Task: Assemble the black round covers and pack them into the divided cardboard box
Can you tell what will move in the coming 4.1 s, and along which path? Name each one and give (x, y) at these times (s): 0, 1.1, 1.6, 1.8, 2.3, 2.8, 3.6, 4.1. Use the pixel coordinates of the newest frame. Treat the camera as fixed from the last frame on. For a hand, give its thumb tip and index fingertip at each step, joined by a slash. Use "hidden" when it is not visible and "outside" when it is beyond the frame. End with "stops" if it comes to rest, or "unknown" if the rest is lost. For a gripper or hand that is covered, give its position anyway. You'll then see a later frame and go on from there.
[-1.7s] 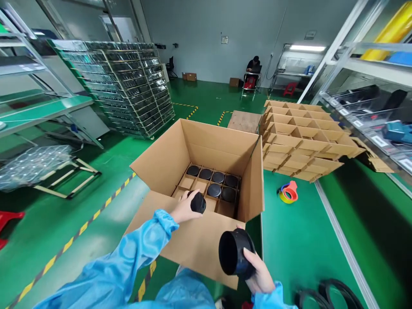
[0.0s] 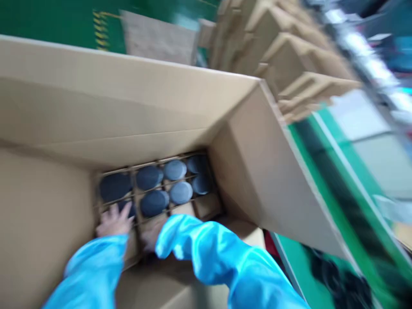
black round louvered cover: hidden outside outside outside outside outside (357, 258) (320, 208)
black plastic ring: hidden (359, 251) (359, 251) (359, 251) (359, 251) hidden hidden (315, 234)

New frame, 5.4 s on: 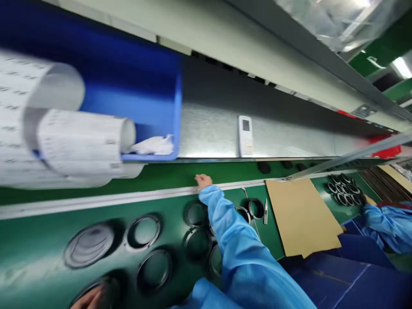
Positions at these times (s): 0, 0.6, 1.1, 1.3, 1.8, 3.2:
black round louvered cover: (264, 167) (252, 167) (240, 166) (174, 253) hidden outside

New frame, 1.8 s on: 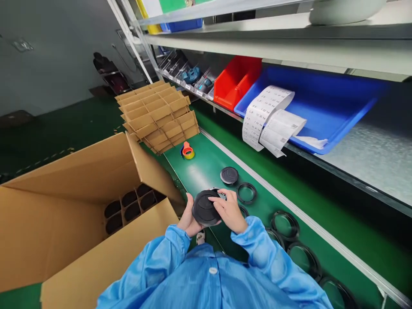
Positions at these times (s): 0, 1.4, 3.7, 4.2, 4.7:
black round louvered cover: (229, 175) (229, 175) (161, 208) (163, 205) (159, 199)
black round louvered cover: (207, 208) (199, 188) hidden (144, 213) (145, 209)
black plastic ring: (229, 178) (229, 178) (161, 209) (163, 206) (159, 200)
black plastic ring: (215, 196) (215, 196) hidden (159, 222) (155, 218)
left hand: (191, 195)/(211, 194) (180, 208)/(186, 215) unknown
right hand: (216, 204)/(210, 200) (204, 196)/(211, 182) (165, 201)/(164, 200) (163, 211)/(161, 213) (147, 209)/(146, 209)

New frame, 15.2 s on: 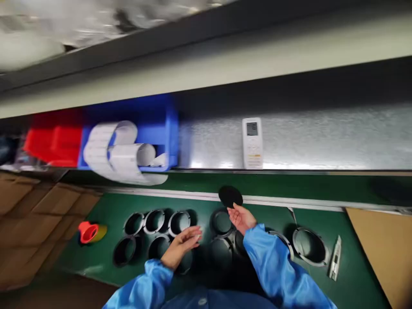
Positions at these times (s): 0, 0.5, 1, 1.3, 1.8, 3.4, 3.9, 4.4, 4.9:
black round louvered cover: (230, 197) (148, 255) (118, 293) (115, 297) (116, 267) hidden hidden (121, 264) (121, 264)
black round louvered cover: hidden hidden hidden hidden hidden (386, 186) (370, 180) (236, 194) outside
left hand: (197, 241)/(198, 232) (112, 252)/(144, 233) (76, 293)/(117, 262) (86, 294)/(118, 274) (89, 295)/(113, 283) unknown
right hand: (232, 202)/(232, 206) (128, 282)/(133, 281) (108, 282)/(116, 284) outside (110, 295)/(108, 257) unknown

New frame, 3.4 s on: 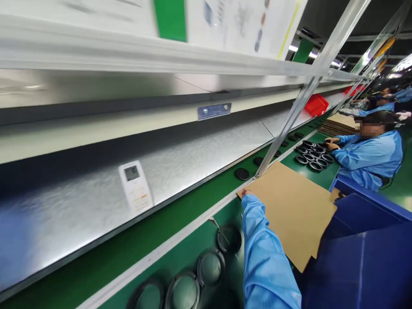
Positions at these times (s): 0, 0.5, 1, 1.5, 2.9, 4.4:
black round louvered cover: (241, 174) (241, 173) (148, 255) hidden hidden hidden

